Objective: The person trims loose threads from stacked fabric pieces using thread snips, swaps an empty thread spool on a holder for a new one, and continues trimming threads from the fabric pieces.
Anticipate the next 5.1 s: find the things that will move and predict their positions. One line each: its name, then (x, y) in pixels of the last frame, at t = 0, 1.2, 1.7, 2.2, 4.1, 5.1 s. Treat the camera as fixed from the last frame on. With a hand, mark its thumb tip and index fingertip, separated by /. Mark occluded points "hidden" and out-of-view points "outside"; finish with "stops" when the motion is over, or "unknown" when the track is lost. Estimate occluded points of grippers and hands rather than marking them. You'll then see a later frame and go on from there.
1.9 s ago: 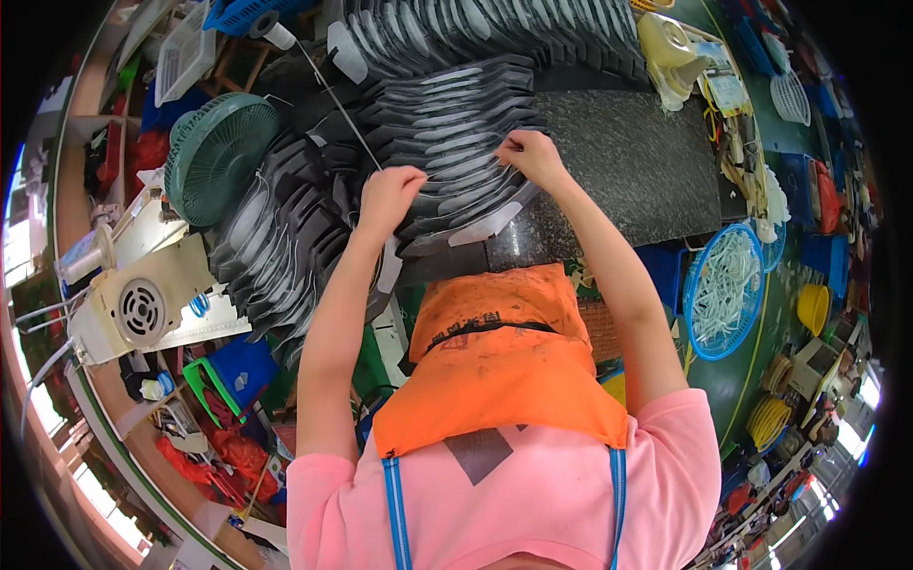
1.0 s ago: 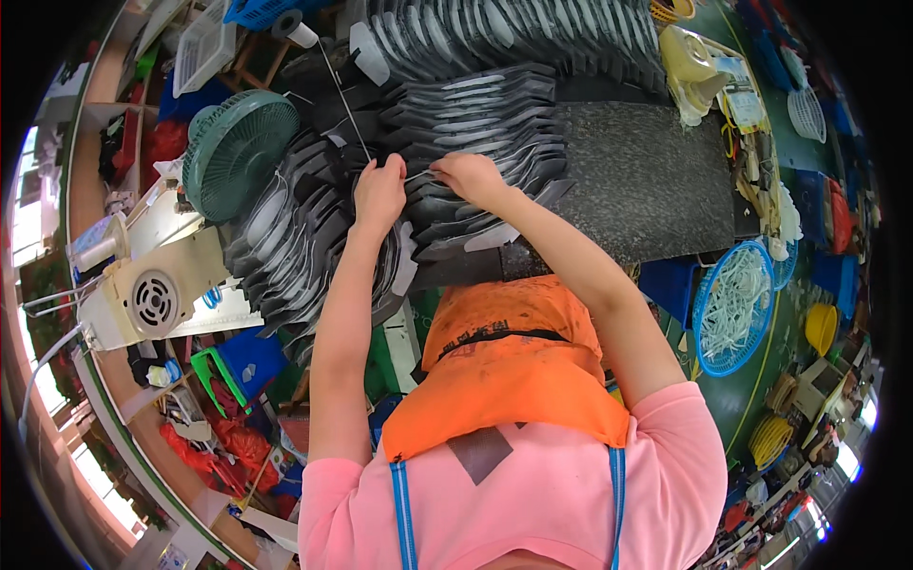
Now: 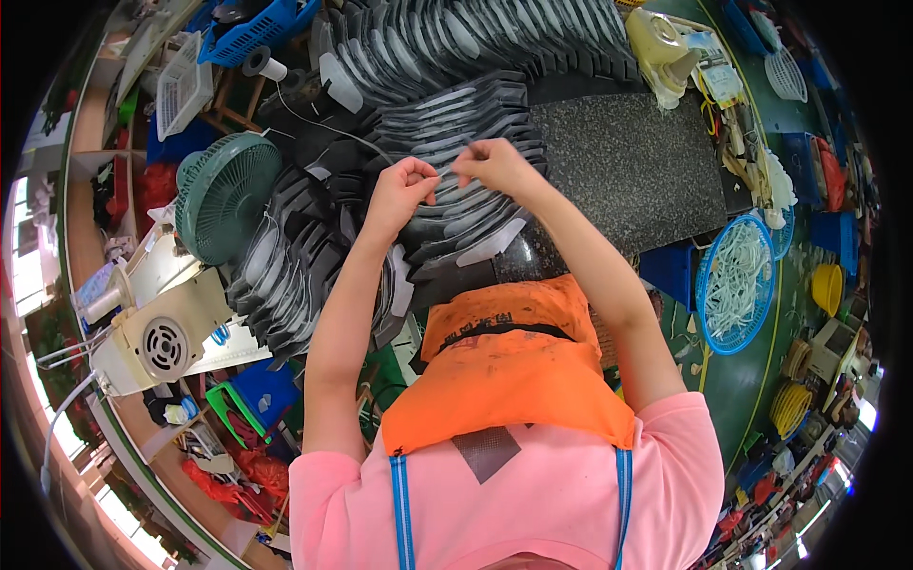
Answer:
thread snips: (472, 154) (443, 211) (464, 188) (512, 109) (509, 145) (399, 150)
thin white tape from spool: (345, 135) (355, 176) (350, 132) (317, 125) (330, 127) (310, 124)
left hand: (435, 179)/(433, 178) (440, 260)/(441, 254) (447, 191)/(443, 189) (407, 151)/(410, 154) (428, 176)/(430, 172) (365, 163)/(361, 156)
right hand: (457, 172)/(458, 172) (436, 229)/(436, 209) (457, 201)/(459, 197) (501, 122)/(502, 128) (494, 161)/(490, 169) (400, 159)/(395, 147)

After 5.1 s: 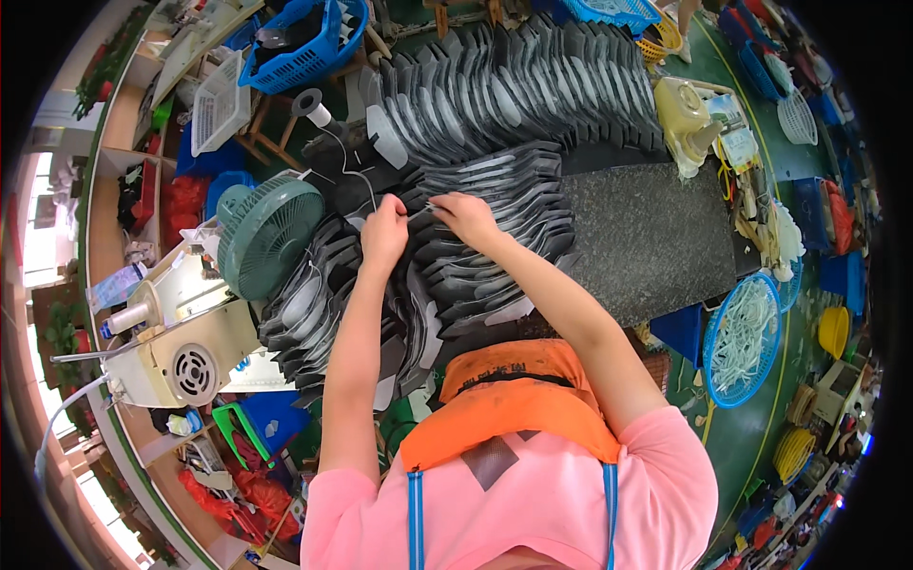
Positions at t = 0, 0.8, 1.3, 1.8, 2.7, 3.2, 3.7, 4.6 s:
thread snips: (437, 208) (507, 261) (455, 211) (458, 217) (454, 213) (449, 201) (490, 191) (518, 182)
thin white tape from spool: (354, 172) (372, 176) (368, 187) (377, 172) (372, 170) (368, 168) (364, 160) (351, 176)
left hand: (404, 217)/(401, 211) (456, 241)/(457, 244) (432, 248)/(433, 243) (433, 217)/(431, 221) (428, 206)/(424, 205) (428, 186)/(422, 198) (457, 216)/(451, 214) (436, 200)/(432, 195)
right hand: (437, 217)/(433, 205) (495, 269)/(499, 272) (459, 217)/(459, 208) (459, 219)/(460, 214) (458, 216)/(458, 209) (429, 212)/(430, 212) (469, 201)/(473, 208) (514, 192)/(523, 190)

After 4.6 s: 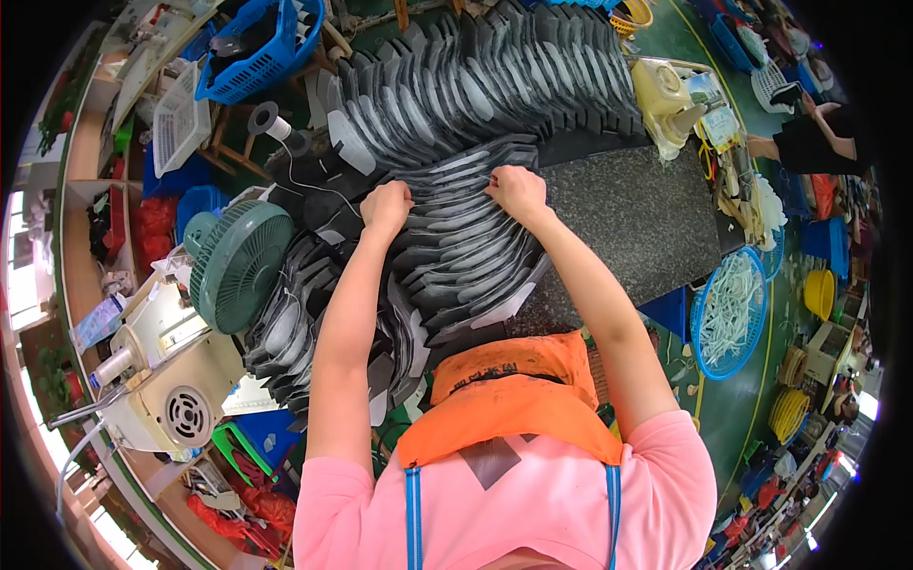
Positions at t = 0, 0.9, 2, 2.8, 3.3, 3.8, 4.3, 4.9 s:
thread snips: (494, 178) (398, 190) (499, 160) (465, 208) (443, 241) (501, 167) (486, 199) (464, 246)
thin white tape from spool: (320, 188) (301, 185) (320, 166) (306, 178) (343, 194) (319, 193) (313, 186) (350, 193)
left hand: (410, 205)/(404, 199) (371, 200)/(363, 196) (416, 197)/(414, 204) (386, 192)/(370, 188) (425, 251)/(425, 247) (415, 197)/(416, 190) (389, 190)/(371, 182) (446, 259)/(440, 252)
right hand: (490, 189)/(498, 186) (399, 196)/(398, 190) (486, 166)/(490, 170) (464, 176)/(467, 162) (434, 263)/(436, 257) (494, 181)/(500, 184) (482, 163)/(487, 147) (459, 263)/(462, 263)

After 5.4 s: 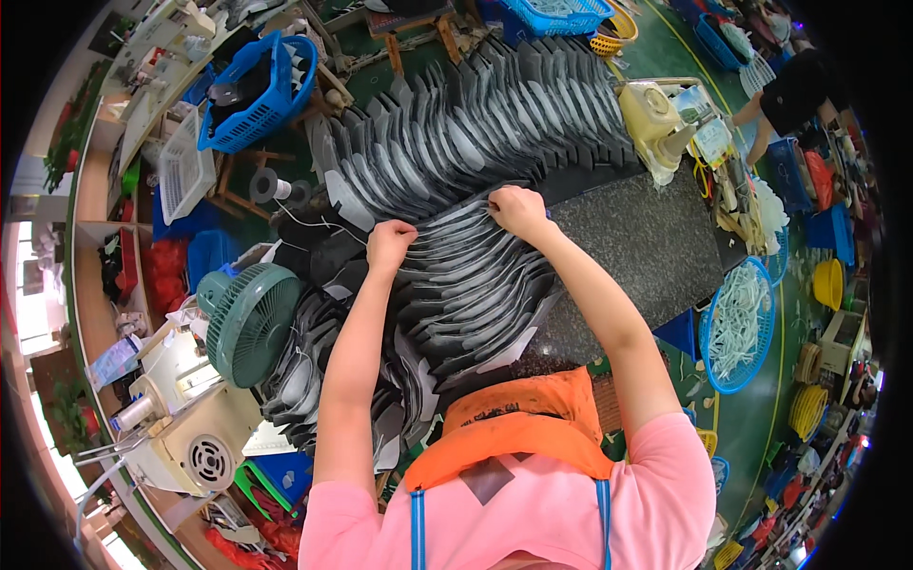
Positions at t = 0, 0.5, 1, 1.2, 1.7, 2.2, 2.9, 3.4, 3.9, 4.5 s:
thread snips: (494, 207) (453, 229) (409, 255) (449, 245) (448, 268) (490, 195) (397, 226) (421, 224) (462, 207) (509, 188)
thin white tape from spool: (325, 224) (317, 225) (319, 233) (327, 238) (326, 236) (326, 224) (314, 221) (311, 222) (307, 226) (362, 297)
left hand: (413, 233)/(409, 232) (394, 233)/(377, 238) (391, 251)/(387, 250) (409, 266)/(406, 261) (413, 258)/(403, 257) (415, 226)/(412, 230) (381, 233)/(372, 229) (364, 237)/(364, 232) (365, 238)/(364, 237) (487, 400)/(481, 389)
right hand: (493, 206)/(497, 206) (477, 205)/(477, 187) (406, 269)/(409, 253) (431, 261)/(435, 262) (443, 272)/(445, 278) (489, 197)/(497, 196) (413, 236)/(407, 226) (424, 226)/(420, 216) (404, 232)/(402, 227) (514, 190)/(511, 184)

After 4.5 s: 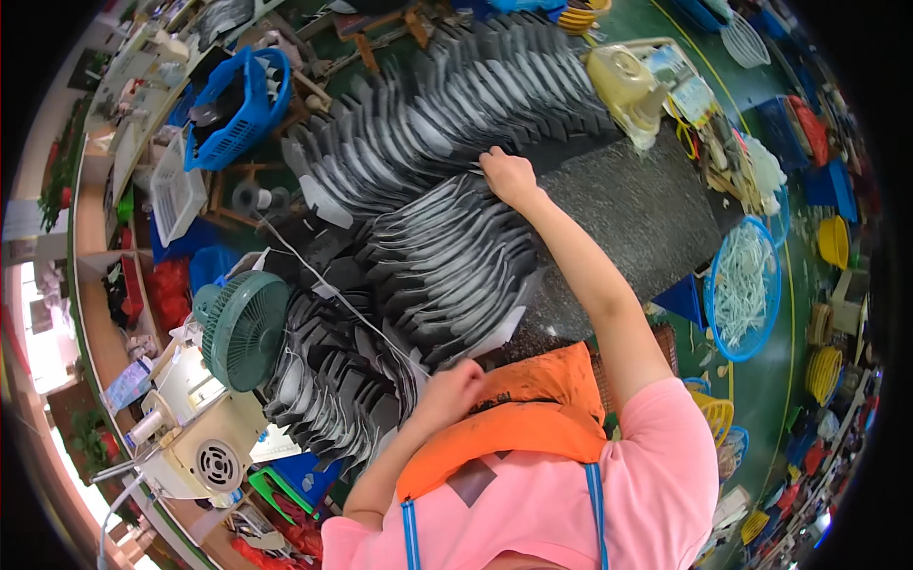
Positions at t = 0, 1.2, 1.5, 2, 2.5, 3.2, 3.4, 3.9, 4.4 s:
thread snips: (478, 170) hidden hidden hidden hidden hidden (454, 252) (509, 329) (550, 315)
thin white tape from spool: (342, 296) (380, 245) (336, 328) (368, 261) (292, 231) (348, 294) (373, 300) (363, 290) (348, 299)
short stack of black and gray fabric pieces: (451, 266) (628, 242) (644, 241) stops
long stack of black and gray fabric pieces: (445, 117) (445, 117) (445, 117) (429, 125) (440, 141) (488, 189) (480, 198) (485, 210) (485, 210)
left hand: (478, 384)/(471, 375) (508, 275)/(497, 267) (478, 392)/(468, 388) (301, 211)/(322, 211) (355, 237)/(372, 226) (494, 385)/(481, 389) (496, 371)/(506, 372) (412, 341)/(457, 328) (477, 354)/(481, 355)
right hand: (483, 170)/(479, 165) (689, 264)/(691, 267) (685, 222)/(692, 215) (476, 152)/(495, 139) (497, 166)/(497, 143) (485, 225)/(491, 211) (462, 256)/(456, 240) (486, 352)/(481, 343) (535, 329)/(537, 328)

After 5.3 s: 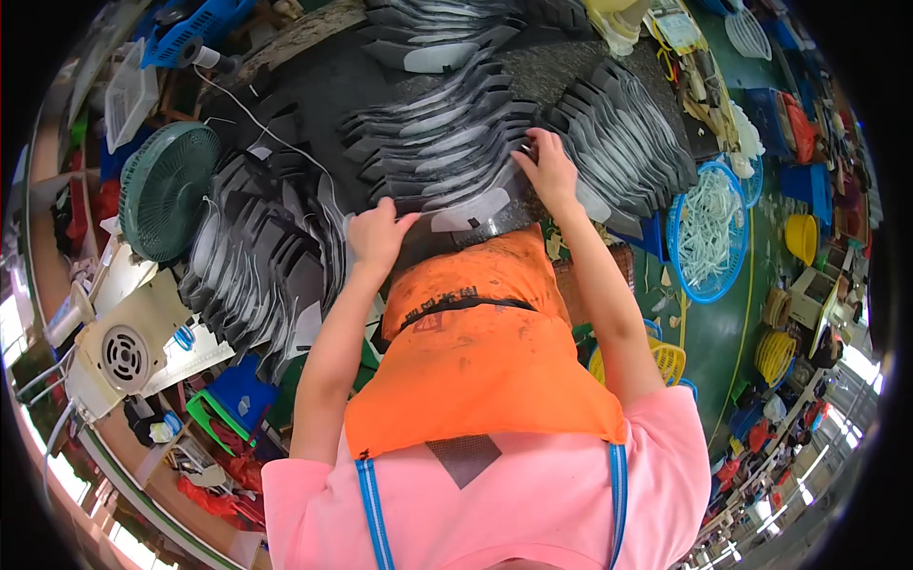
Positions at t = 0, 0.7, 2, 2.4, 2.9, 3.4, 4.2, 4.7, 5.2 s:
thread snips: (528, 147) (437, 210) (412, 192) (479, 203) (488, 157) (395, 174) (404, 187) (441, 156) (486, 139)
thin white tape from spool: (278, 142) (294, 147) (277, 145) (306, 142) (288, 133) (265, 122) (281, 129) (280, 132) (277, 125)
left hand: (408, 216)/(390, 213) (413, 221)/(408, 216) (375, 219)/(378, 214) (447, 220)/(443, 216) (413, 183)/(408, 178) (355, 178)/(348, 167) (355, 204)/(351, 206) (397, 179)/(399, 176) (396, 169)/(396, 157)
right hand: (510, 159)/(521, 143) (425, 225)/(426, 224) (415, 198)/(412, 186) (466, 225)/(467, 227) (492, 161)/(496, 159) (404, 188)/(404, 178) (414, 197)/(414, 185) (431, 177)/(429, 181) (479, 145)/(493, 142)

